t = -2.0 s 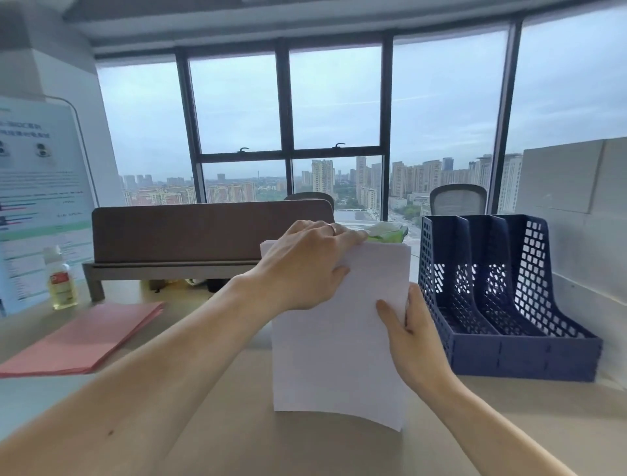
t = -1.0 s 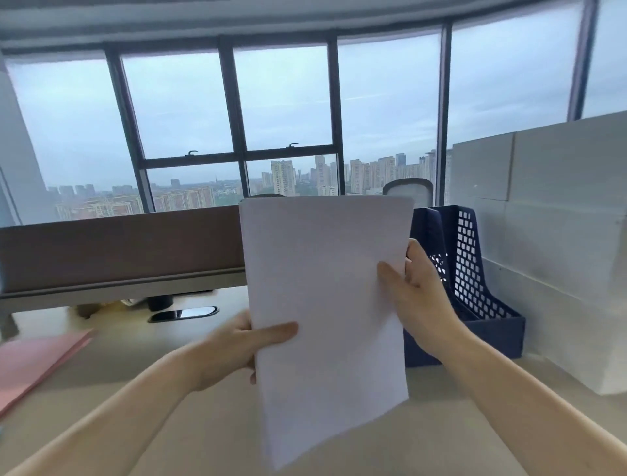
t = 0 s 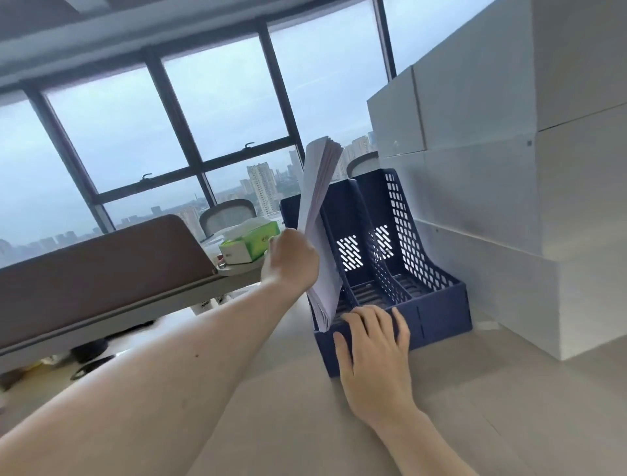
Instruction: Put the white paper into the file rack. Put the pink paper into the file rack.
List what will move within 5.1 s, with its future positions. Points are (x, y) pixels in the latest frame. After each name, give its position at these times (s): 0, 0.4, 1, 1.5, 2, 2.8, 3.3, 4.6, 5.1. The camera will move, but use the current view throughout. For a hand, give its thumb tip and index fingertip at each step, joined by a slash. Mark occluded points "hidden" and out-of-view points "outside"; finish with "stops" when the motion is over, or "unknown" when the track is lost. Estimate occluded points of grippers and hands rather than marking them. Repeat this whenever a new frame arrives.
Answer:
white paper stack: (319, 236) (325, 243) (325, 250) (307, 277) (313, 254) stops
pink paper stack: outside outside outside outside outside outside outside outside (24, 408)
left hand: (297, 247)/(304, 259) (308, 256)/(315, 266) (310, 257)/(318, 269) (310, 266)/(308, 274) (199, 350)/(193, 346) outside outside outside outside
right hand: (342, 335)/(344, 326) (345, 337)/(345, 325) (350, 338)/(350, 320) (349, 342)/(354, 315) (273, 416)/(263, 377) outside/(20, 470) outside outside (6, 399)/outside

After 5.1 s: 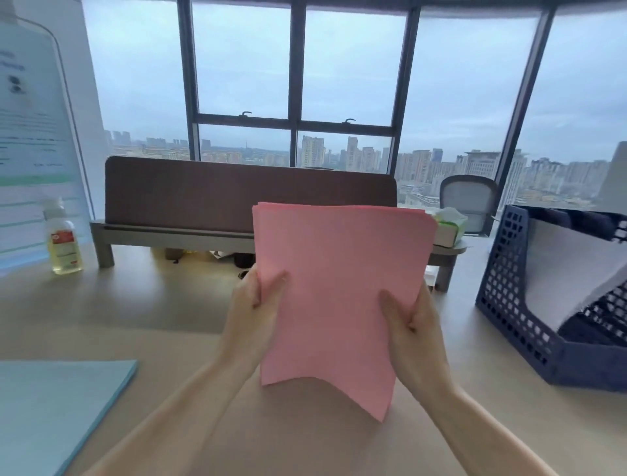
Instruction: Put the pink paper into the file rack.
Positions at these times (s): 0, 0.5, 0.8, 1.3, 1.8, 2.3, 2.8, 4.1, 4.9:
pink paper stack: (336, 299) (408, 318) (448, 335) (530, 352) outside outside outside outside outside
left hand: (285, 272)/(292, 264) (357, 286)/(359, 266) (398, 315)/(386, 292) (472, 361)/(476, 345) outside outside (626, 262)/(618, 264) (623, 303)/(597, 305) (385, 351)/(372, 325)
right hand: (386, 293)/(387, 273) (463, 301)/(467, 279) (511, 317)/(519, 290) (589, 361)/(588, 345) outside outside outside/(624, 325) (613, 331)/(615, 353) (529, 337)/(535, 325)

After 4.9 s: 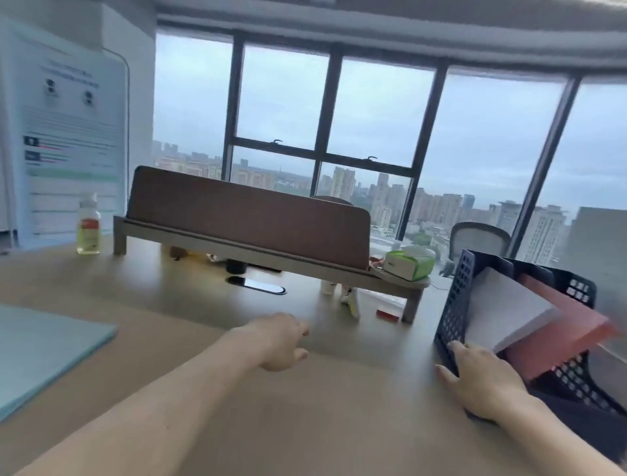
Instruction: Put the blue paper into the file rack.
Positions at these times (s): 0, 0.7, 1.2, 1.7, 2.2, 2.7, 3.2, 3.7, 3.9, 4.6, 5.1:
blue paper stack: (41, 351) (41, 351) outside (26, 355) (123, 362) (123, 366) (182, 273) (204, 283) (203, 284) (205, 288) (205, 294)
left hand: (307, 351)/(307, 330) (145, 327)/(154, 318) outside outside (82, 340)/(95, 322) (86, 337)/(100, 329) (137, 270)/(136, 243) (167, 285)/(158, 270) (165, 278)/(155, 264) (173, 268)/(177, 240) (166, 299)/(170, 283)
right hand: (435, 361)/(449, 354) (190, 362)/(216, 348) (42, 355)/(91, 341) (106, 355)/(113, 349) (194, 374)/(221, 365) (199, 377)/(206, 361) (261, 281)/(268, 273) (259, 303)/(268, 297) (263, 301)/(268, 294) (258, 300)/(275, 287) (261, 299)/(268, 285)

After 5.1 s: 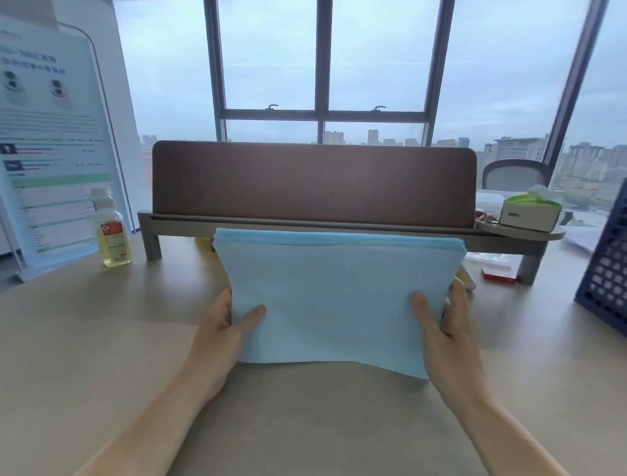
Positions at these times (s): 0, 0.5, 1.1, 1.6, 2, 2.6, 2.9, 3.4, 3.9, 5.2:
blue paper stack: (338, 299) (320, 297) (333, 268) (374, 283) (376, 286) (382, 293) (378, 292) outside outside outside
left hand: (263, 312)/(263, 288) (256, 306)/(256, 281) (279, 263)/(287, 242) (316, 257)/(310, 239) (320, 261)/(315, 243) (340, 199)/(361, 153) (322, 252)/(308, 218) outside outside outside
right hand: (416, 293)/(426, 270) (344, 269)/(350, 243) (384, 265)/(378, 249) (441, 254)/(448, 244) (447, 253)/(456, 252) (433, 273)/(445, 258) (437, 281)/(437, 259) outside outside outside

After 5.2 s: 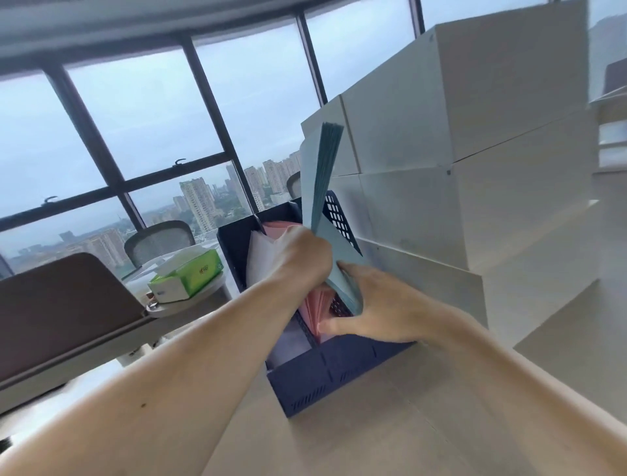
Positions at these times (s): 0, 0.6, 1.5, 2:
pink paper stack: (312, 294) (302, 257) (289, 278) (283, 274)
blue paper stack: (323, 221) (327, 200) (326, 227) (339, 244)
left hand: (311, 252)/(319, 248) (345, 268)/(339, 251) (318, 299)/(310, 281) (309, 304)/(292, 288)
right hand: (319, 319)/(330, 266) (365, 255)/(351, 262) (347, 280)/(330, 262) (337, 296)/(338, 296)

